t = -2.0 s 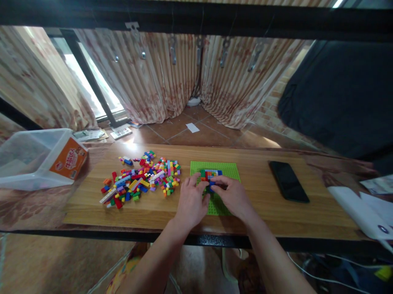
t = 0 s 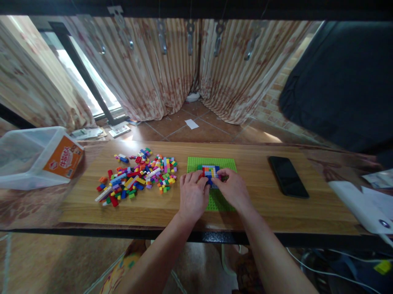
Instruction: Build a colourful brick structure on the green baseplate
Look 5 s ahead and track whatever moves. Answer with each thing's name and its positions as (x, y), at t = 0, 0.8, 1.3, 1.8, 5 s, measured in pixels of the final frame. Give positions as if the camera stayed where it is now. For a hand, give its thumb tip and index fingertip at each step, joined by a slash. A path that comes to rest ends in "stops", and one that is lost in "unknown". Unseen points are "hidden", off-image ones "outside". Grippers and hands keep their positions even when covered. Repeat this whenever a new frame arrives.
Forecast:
left hand: (208, 185)/(209, 181) (208, 185)/(212, 185) (191, 168)/(195, 168) (146, 156)/(154, 164) (171, 169)/(168, 186)
right hand: (213, 178)/(216, 175) (213, 178)/(215, 176) (227, 168)/(224, 170) (220, 169)/(217, 171) unknown

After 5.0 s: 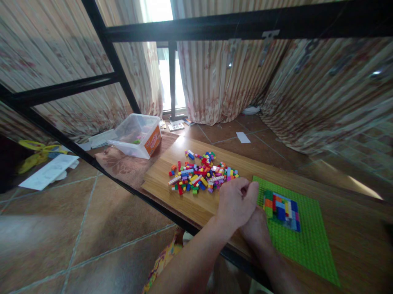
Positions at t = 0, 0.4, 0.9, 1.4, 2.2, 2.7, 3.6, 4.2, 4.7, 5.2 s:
small orange brick: (174, 167) (174, 167) (174, 167) (174, 167) (174, 167) (174, 167) hidden hidden (279, 213) (278, 212)
left hand: (255, 184)/(248, 200) (251, 181)/(246, 197) (253, 183)/(248, 198) (254, 181)/(248, 197) (253, 181)/(249, 197) (243, 174)/(237, 190) (173, 167)/(173, 165) (258, 198)/(264, 194) (276, 213)/(282, 213) (274, 215)/(279, 211)

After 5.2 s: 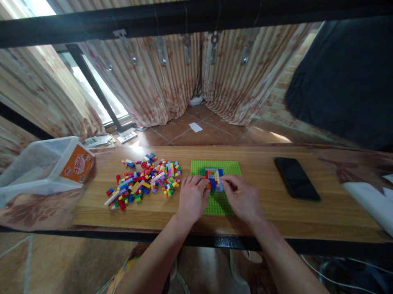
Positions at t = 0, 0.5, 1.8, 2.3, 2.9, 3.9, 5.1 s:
small orange brick: (209, 186) (208, 187) (207, 185) (220, 184) hidden (218, 185) (220, 186)
left hand: (208, 190)/(211, 185) (205, 189)/(206, 181) (202, 192)/(205, 181) (203, 193)/(207, 182) (209, 195)/(213, 183) (211, 197)/(217, 185) (213, 198)/(219, 186)
right hand: (223, 181)/(219, 182) (215, 185)/(212, 186) (210, 187)/(207, 185) (223, 185)/(222, 184) (222, 186)/(218, 186) (222, 186)/(218, 184) (223, 181)/(222, 183)

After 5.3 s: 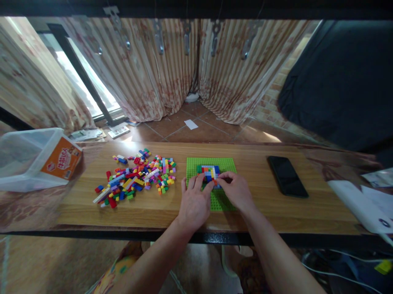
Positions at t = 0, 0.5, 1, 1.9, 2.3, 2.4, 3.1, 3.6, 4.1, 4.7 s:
small orange brick: (216, 183) (215, 182) (214, 183) (214, 184) (212, 191) stops
left hand: (208, 195)/(215, 184) (209, 195)/(214, 183) (211, 195)/(215, 183) (213, 195)/(215, 185) (184, 176)/(187, 169) (176, 173)/(178, 167) (131, 166)/(133, 160) (137, 163)/(137, 158) (130, 168)/(135, 162) (155, 166)/(160, 159)
right hand: (218, 178)/(217, 180) (218, 178)/(217, 181) (217, 182)/(217, 183) (217, 183)/(218, 183) (217, 185)/(218, 185) (217, 187)/(217, 188) (216, 187)/(219, 188) (215, 182)/(217, 185) (216, 181)/(217, 185) (217, 174)/(217, 176)

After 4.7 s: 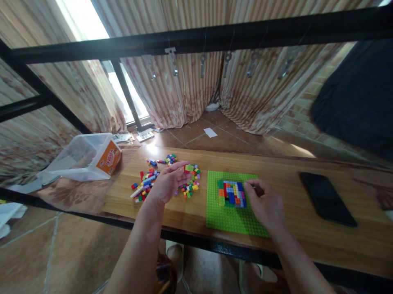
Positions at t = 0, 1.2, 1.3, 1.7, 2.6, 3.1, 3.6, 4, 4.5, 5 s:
red brick: hidden (209, 188) (209, 191) (217, 191) (229, 200) (227, 196) (226, 201) (231, 202) stops
left hand: (186, 171)/(189, 164) (211, 189)/(214, 192) (213, 191)/(215, 195) (219, 197)/(221, 194) (232, 207)/(230, 200) (228, 201)/(231, 196) (230, 208)/(230, 181) (211, 186)/(213, 178) (221, 195)/(221, 185) (226, 196)/(219, 185)
right hand: (244, 185)/(243, 187) (238, 195)/(235, 191) (234, 198)/(232, 192) (240, 193)/(237, 189) (242, 191)/(238, 186) (237, 200)/(229, 192) (232, 208)/(223, 201) (234, 204)/(229, 200) (229, 204)/(226, 202) (239, 199)/(236, 198)

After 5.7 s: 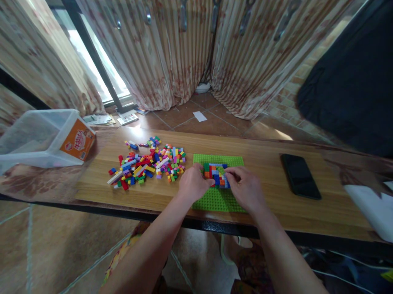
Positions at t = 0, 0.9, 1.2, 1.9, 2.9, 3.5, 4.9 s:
small lime green brick: (222, 171) (184, 182) (178, 180) hidden hidden hidden hidden
small yellow brick: hidden hidden (172, 167) (191, 167) (224, 169) (213, 174) (213, 176)
left hand: (212, 181)/(203, 170) (165, 161)/(169, 163) (173, 171)/(175, 167) (190, 168)/(192, 169) (198, 168)/(195, 168) (200, 169)/(198, 170) (198, 171)/(199, 172)
right hand: (228, 173)/(224, 173) (185, 184)/(184, 182) (182, 183)/(179, 180) (195, 170)/(193, 169) (224, 171)/(222, 169) (214, 175)/(212, 176) (215, 177)/(210, 177)

